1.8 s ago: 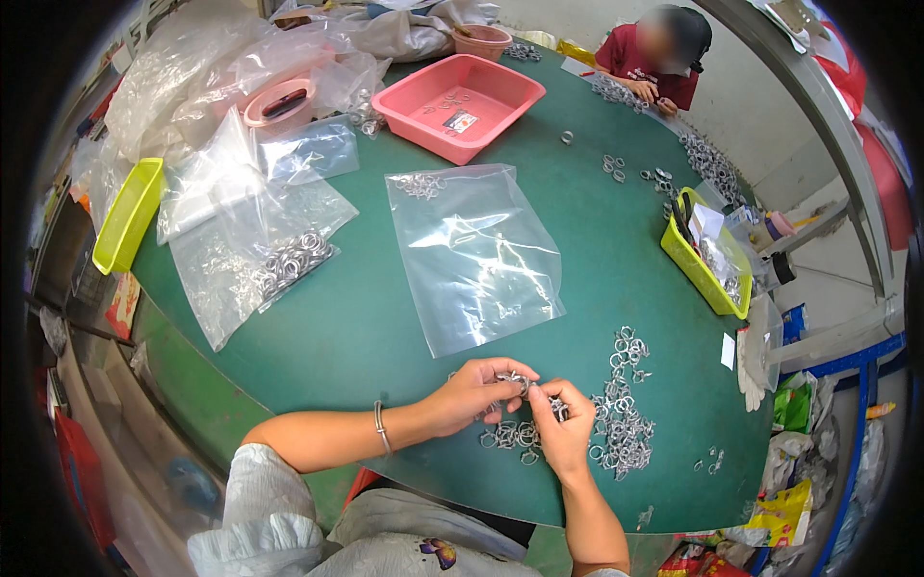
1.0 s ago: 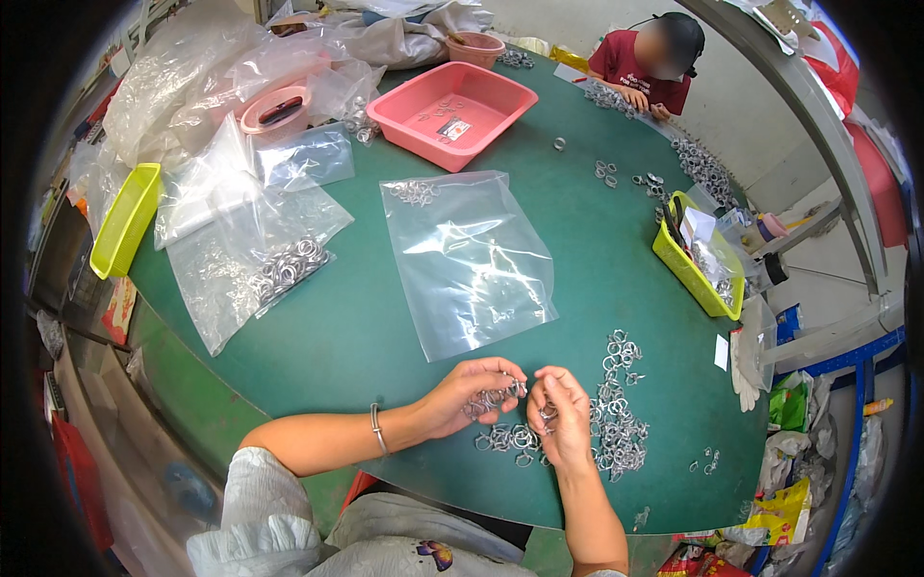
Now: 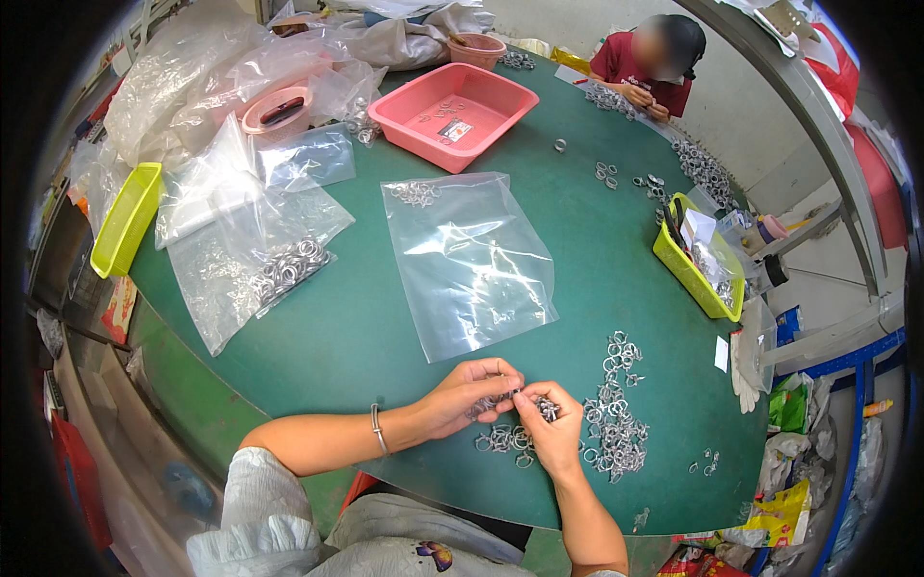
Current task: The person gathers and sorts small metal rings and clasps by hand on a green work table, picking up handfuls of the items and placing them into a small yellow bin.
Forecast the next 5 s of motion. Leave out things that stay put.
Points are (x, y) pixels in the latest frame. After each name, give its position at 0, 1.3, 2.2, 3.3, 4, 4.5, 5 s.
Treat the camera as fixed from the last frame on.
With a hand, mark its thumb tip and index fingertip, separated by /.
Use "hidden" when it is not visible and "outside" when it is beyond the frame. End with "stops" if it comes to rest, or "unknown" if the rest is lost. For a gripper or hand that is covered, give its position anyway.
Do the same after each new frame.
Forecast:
handful of metal rings: (520, 404) (530, 392) (530, 395) (527, 394) (527, 398) (526, 401) (540, 403)
left hand: (513, 379)/(517, 385) (516, 387)/(525, 376) (509, 385)/(519, 380) (513, 397)/(530, 373) (517, 387)/(525, 360) (521, 414)/(536, 367) (521, 401)/(531, 366)
right hand: (516, 397)/(518, 397) (523, 391)/(523, 396) (570, 374)/(561, 378) (521, 397)/(522, 395) (552, 380)/(539, 372) (517, 399)/(513, 385) (553, 386)/(550, 377)

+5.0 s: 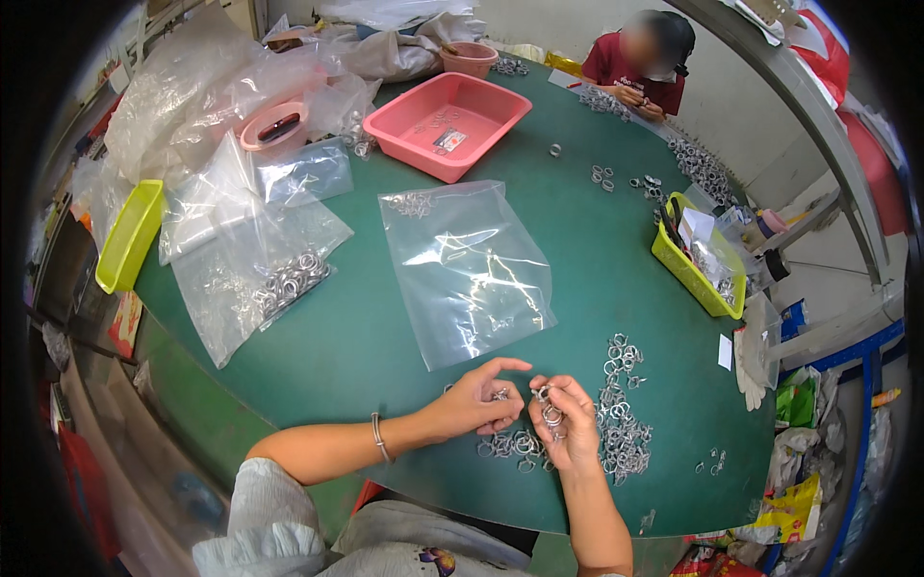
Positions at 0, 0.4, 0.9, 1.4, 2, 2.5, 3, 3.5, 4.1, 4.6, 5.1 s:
left hand: (520, 405)/(530, 370) (513, 399)/(525, 367) (512, 402)/(530, 382) (511, 404)/(534, 381) (496, 391)/(523, 364) (502, 379)/(524, 365) (502, 379)/(529, 386) (505, 361)/(533, 377) (507, 370)/(521, 366) (504, 368)/(521, 373) (481, 348)/(510, 348)
right hand: (552, 390)/(549, 380) (576, 376)/(561, 375) (525, 394)/(520, 381) (516, 402)/(514, 404) (582, 377)/(567, 367) (551, 380)/(541, 376) (522, 400)/(526, 381) (542, 390)/(545, 382) (514, 406)/(517, 397) (536, 400)/(533, 383) (569, 382)/(553, 386)

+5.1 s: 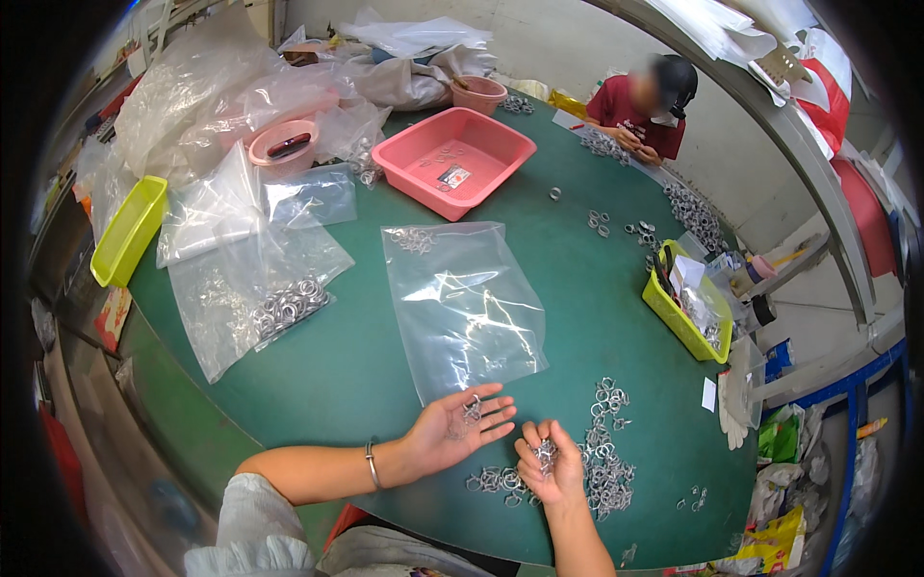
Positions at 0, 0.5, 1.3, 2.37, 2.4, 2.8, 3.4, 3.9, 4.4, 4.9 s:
handful of metal rings: (541, 450) (548, 434) (620, 395) (651, 394) (651, 394) (656, 404) (657, 407) (641, 409) (633, 400) (574, 416)
left hand: (474, 387)/(502, 389) (498, 388)/(530, 389) (602, 355)/(630, 336) (616, 400)/(632, 340) (616, 400)/(633, 340) (632, 393)/(641, 340) (616, 395)/(633, 338) (597, 364)/(618, 327) (595, 362)/(618, 329) (577, 369)/(602, 354)
right hand: (558, 424)/(542, 427) (527, 428)/(527, 416) (622, 398)/(626, 390) (676, 381)/(674, 365) (678, 382)/(677, 365) (640, 398)/(642, 384) (691, 381)/(679, 388) (633, 400)/(633, 378) (617, 390)/(621, 385) (604, 392)/(587, 392)

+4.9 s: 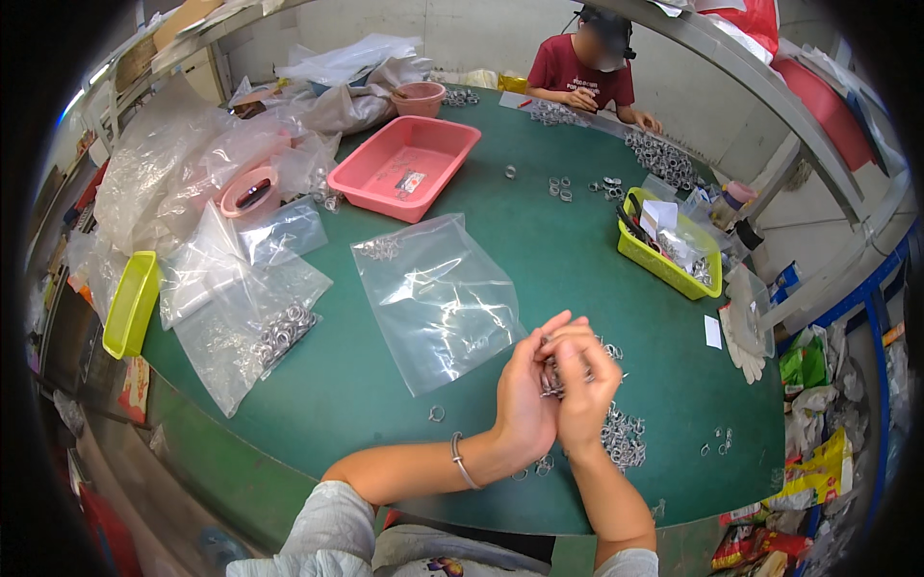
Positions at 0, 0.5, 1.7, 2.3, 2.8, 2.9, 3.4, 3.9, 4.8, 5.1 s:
clear plastic bag: (436, 301) (436, 301) (445, 284) (442, 275) (439, 297) stops
handful of metal rings: (560, 378) (567, 376) (587, 335) (422, 256) (420, 245) stops
small pile of metal rings: (536, 466) (536, 466) (536, 466) (536, 466) (536, 466) (536, 466) (527, 455) (571, 417) (560, 377) (560, 377)
large pile of metal rings: (619, 430) (619, 430) (619, 430) (619, 430) (600, 418) (594, 416) (604, 411) (616, 383) (626, 395) (626, 395)
left hand: (537, 328)/(566, 311) (542, 344)/(570, 353) (547, 314)/(559, 317) (403, 247)/(395, 243) (507, 294)/(506, 292) (537, 321)/(528, 311) (503, 470)/(537, 452) (581, 471)/(604, 454) (563, 433)/(582, 410) (561, 439)/(581, 421)
right hand: (563, 344)/(550, 349) (550, 353)/(560, 356) (543, 273)/(542, 266) (517, 280)/(522, 274) (599, 408)/(612, 367) (589, 442)/(605, 390) (593, 450)/(604, 418) (632, 382)/(635, 363) (607, 393)/(606, 386) (615, 370)/(616, 360)

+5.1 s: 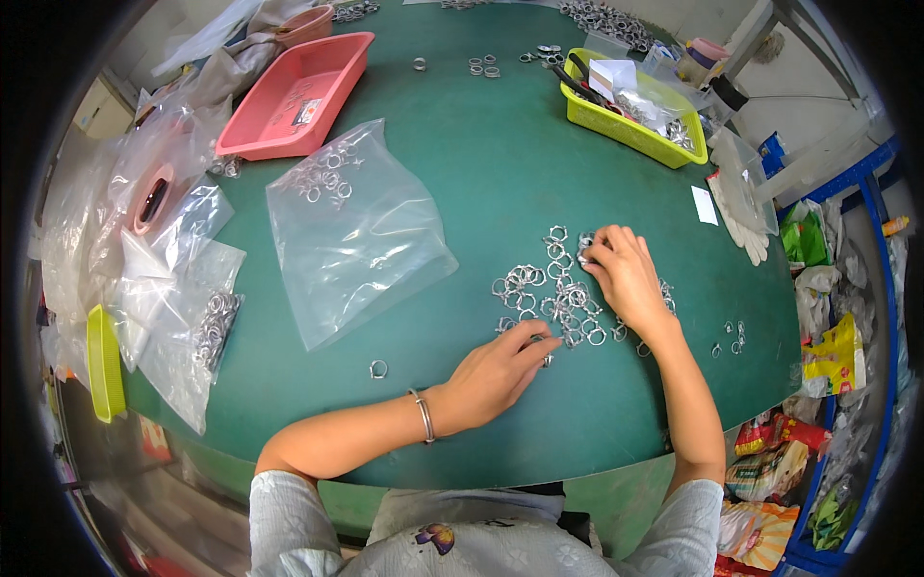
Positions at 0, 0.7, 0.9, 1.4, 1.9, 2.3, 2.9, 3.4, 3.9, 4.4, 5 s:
silver metal ring: (378, 369) (386, 368) (397, 376) (423, 399) (452, 401) (475, 399) (498, 368) (523, 357) hidden hidden hidden
small silver clasp: (585, 252) (471, 379) (444, 381) (433, 404) (451, 400) (471, 399) (482, 387) (508, 360) (608, 242) (657, 176) (669, 189)
left hand: (537, 368)/(557, 343) (396, 379)/(392, 357) (404, 382)/(407, 368) (406, 385)/(440, 370) (428, 377)/(464, 351) (446, 380)/(473, 343) (464, 373)/(484, 333) (500, 365)/(518, 354) (574, 283)/(582, 279) (661, 179)/(664, 170) (582, 273)/(595, 231)
right hand: (592, 268)/(591, 255) (476, 391)/(476, 380) (451, 396)/(451, 385) (448, 406)/(434, 394) (484, 375)/(471, 362) (486, 394)/(465, 384) (505, 363)/(496, 357) (506, 365)/(508, 348) (670, 288)/(664, 279) (670, 286)/(667, 275) (622, 310)/(619, 304)

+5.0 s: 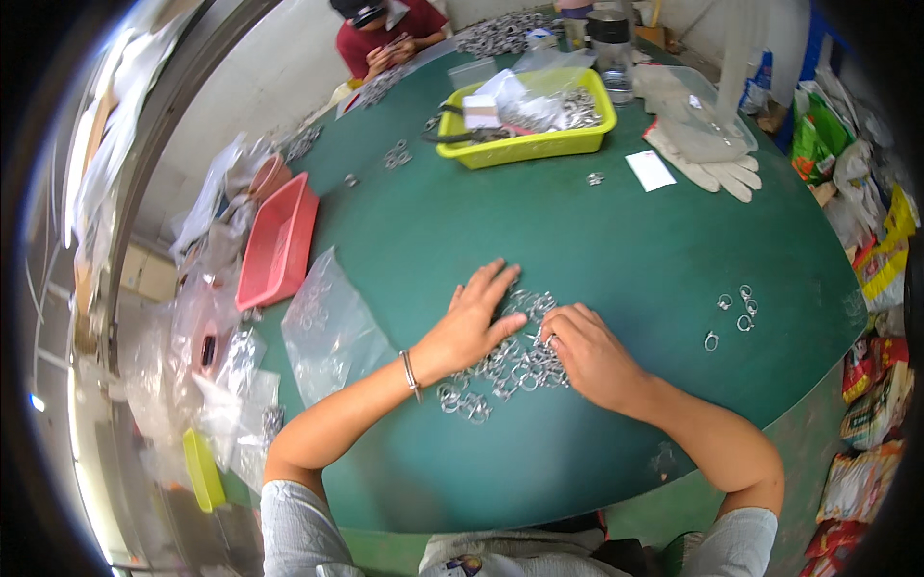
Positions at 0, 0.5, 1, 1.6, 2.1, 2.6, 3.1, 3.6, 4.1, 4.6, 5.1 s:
small pile of metal rings: (463, 400) (446, 395) (451, 415) stops
large pile of metal rings: (525, 352) (503, 415) (529, 393) (518, 402) stops
small silver clasp: (595, 179) (595, 179) (595, 179) (595, 179) (595, 179) (595, 179) (605, 181) (654, 157) (645, 170) (580, 204) (390, 238)
left hand: (514, 319)/(514, 272) (458, 418)/(468, 389) (484, 459)/(508, 436) (441, 368)/(444, 350) (484, 346)/(488, 337) (569, 191)/(568, 190) (606, 189)/(605, 178) (654, 164)/(648, 155) (650, 177)/(643, 175) (579, 205)/(579, 201) (390, 237)/(395, 234)
right hand: (560, 343)/(550, 339) (496, 418)/(487, 417) (536, 285)/(529, 279) (516, 320)/(516, 316) (571, 276)/(565, 270) (533, 348)/(538, 319) (517, 350)/(528, 329) (510, 352)/(519, 335) (508, 352)/(519, 333) (516, 348)/(527, 328) (525, 341)/(530, 316)

